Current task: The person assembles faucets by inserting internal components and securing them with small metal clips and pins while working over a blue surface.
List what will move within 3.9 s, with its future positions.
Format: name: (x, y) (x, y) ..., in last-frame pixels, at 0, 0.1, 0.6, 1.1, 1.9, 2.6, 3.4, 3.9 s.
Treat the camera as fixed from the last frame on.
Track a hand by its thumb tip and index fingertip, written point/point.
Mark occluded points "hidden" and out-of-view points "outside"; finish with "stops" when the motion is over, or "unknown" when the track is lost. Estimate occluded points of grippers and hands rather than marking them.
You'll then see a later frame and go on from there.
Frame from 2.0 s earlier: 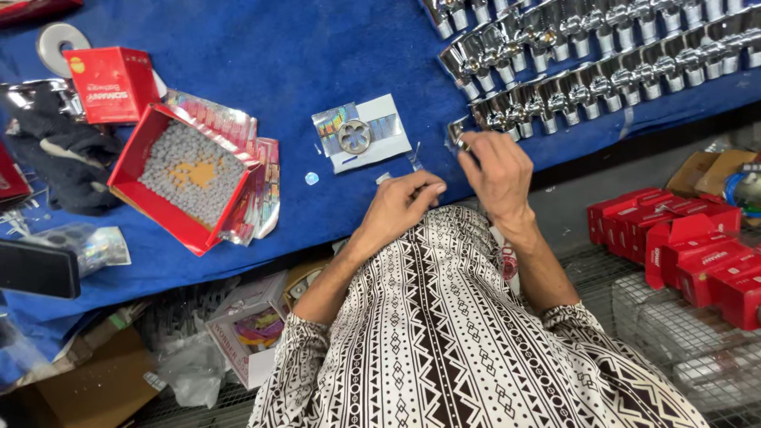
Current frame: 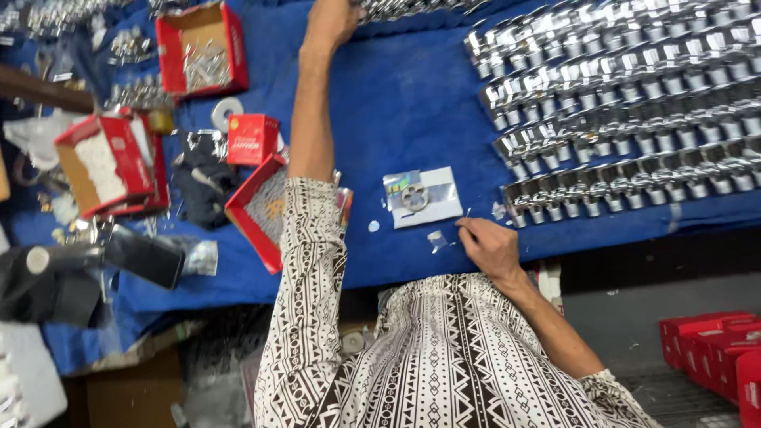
chrome faucet valve: hidden (351, 8) (336, 55) (428, 237) (427, 217) (441, 232) (436, 240) (427, 234)
left hand: (353, 11)/(355, 0) (351, 12)/outside (340, 57)/(326, 50) (421, 244)/(418, 228) (416, 216)/(425, 207) (241, 231)/(237, 228) (266, 212)/(263, 211) (399, 236)/(400, 229)
right hand: (463, 226)/(460, 222) (463, 224)/(462, 221) (469, 217)/(464, 211) (444, 243)/(438, 230) (433, 239)/(439, 208) (434, 247)/(433, 220) (432, 253)/(427, 230) (428, 243)/(438, 227)

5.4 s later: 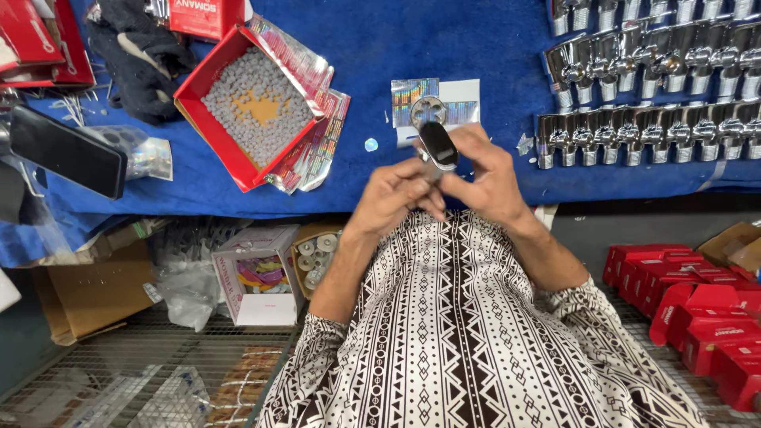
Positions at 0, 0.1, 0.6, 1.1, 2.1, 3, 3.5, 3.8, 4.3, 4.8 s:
chrome faucet valve: (435, 150) (413, 137) (387, 65) (396, 60) (401, 53) (402, 54) (400, 53) (363, 75) (384, 55) (386, 54)
left hand: (422, 181)/(438, 171) (400, 164)/(415, 159) (390, 87)/(406, 79) (397, 83)/(412, 77) (408, 82)/(410, 80) (408, 82)/(411, 81) (402, 83)/(407, 79) (372, 101)/(381, 93) (390, 83)/(399, 77) (391, 82)/(398, 77)
right hand: (440, 175)/(435, 141) (442, 137)/(435, 107) (434, 83)/(435, 71) (435, 82)/(437, 79) (436, 79)/(436, 69) (448, 90)/(449, 81) (444, 90)/(438, 77) (430, 82)/(425, 68) (422, 80)/(422, 74) (419, 82)/(420, 77)

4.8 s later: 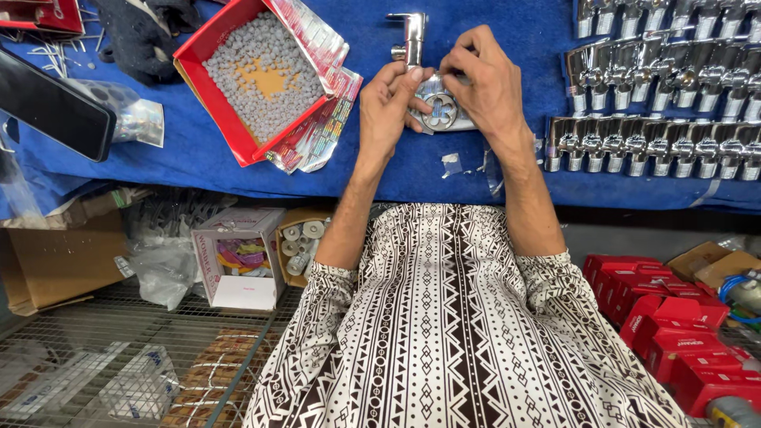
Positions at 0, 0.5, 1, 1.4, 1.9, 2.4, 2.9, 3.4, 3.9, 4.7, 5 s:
chrome faucet valve: (414, 42) (399, 52) (397, 49) (397, 46) (398, 39) (442, 135) (463, 142) (474, 140) (439, 110) (455, 114) (456, 116)
small holographic sticker: hidden hidden hidden hidden (470, 44) (506, 13) (543, 25) (560, 33) (510, 88) (459, 122) (459, 119)
left hand: (416, 71)/(421, 67) (404, 79)/(410, 74) (401, 76)/(408, 73) (401, 73)/(408, 70) (399, 71)/(408, 65) (417, 155)/(456, 161) (436, 158)/(481, 176) (444, 152)/(483, 169) (432, 141)/(435, 135) (444, 143)/(446, 137) (445, 143)/(447, 138)
right hand: (445, 75)/(447, 69) (435, 72)/(436, 61) (436, 74)/(441, 64) (436, 76)/(437, 66) (492, 62)/(491, 47) (484, 109)/(522, 36) (494, 106)/(555, 55) (508, 109)/(573, 63) (546, 143)/(527, 94) (507, 166)/(478, 127) (509, 159)/(480, 123)

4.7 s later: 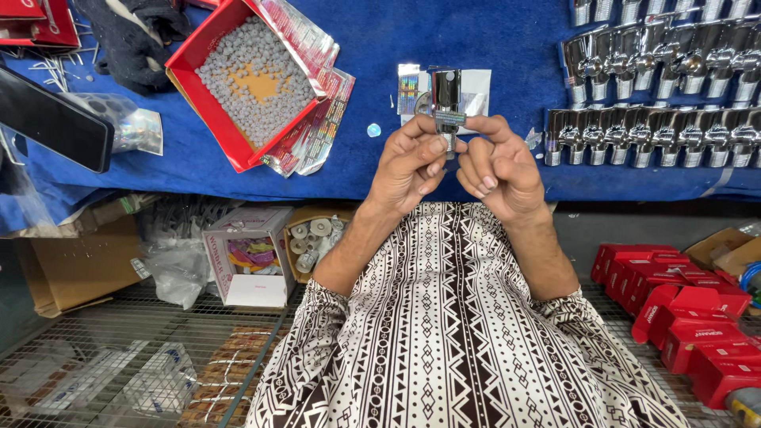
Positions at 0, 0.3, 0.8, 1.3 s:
right hand: (501, 160)/(470, 122) (503, 153)/(472, 117) (484, 143)/(492, 108) (471, 148)/(477, 116)

